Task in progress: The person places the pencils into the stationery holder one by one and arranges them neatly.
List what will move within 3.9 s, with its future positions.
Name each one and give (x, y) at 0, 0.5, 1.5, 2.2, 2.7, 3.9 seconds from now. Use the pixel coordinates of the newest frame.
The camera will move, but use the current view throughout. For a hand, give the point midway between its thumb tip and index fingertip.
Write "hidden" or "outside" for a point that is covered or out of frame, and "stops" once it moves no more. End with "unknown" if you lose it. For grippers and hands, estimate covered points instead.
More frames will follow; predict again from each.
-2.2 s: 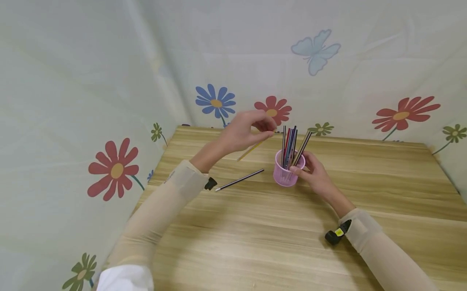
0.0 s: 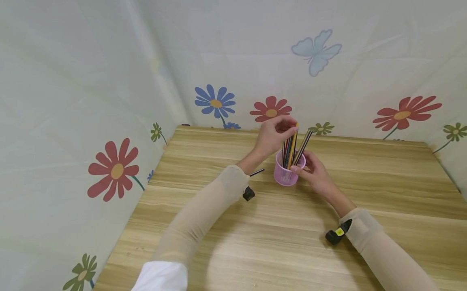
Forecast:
black striped pencil: (242, 179) (242, 179) (242, 179) (240, 179) (241, 179) (240, 169)
left hand: (291, 127) (293, 130) (264, 142) (255, 169) (254, 171) (252, 157)

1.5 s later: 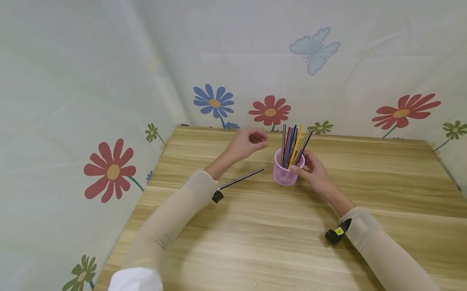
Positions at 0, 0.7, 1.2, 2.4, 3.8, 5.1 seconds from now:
black striped pencil: (239, 179) (239, 179) (240, 179) (239, 168) (281, 123) (287, 148)
left hand: (263, 141) (254, 168) (253, 171) (251, 157) (282, 107) (284, 131)

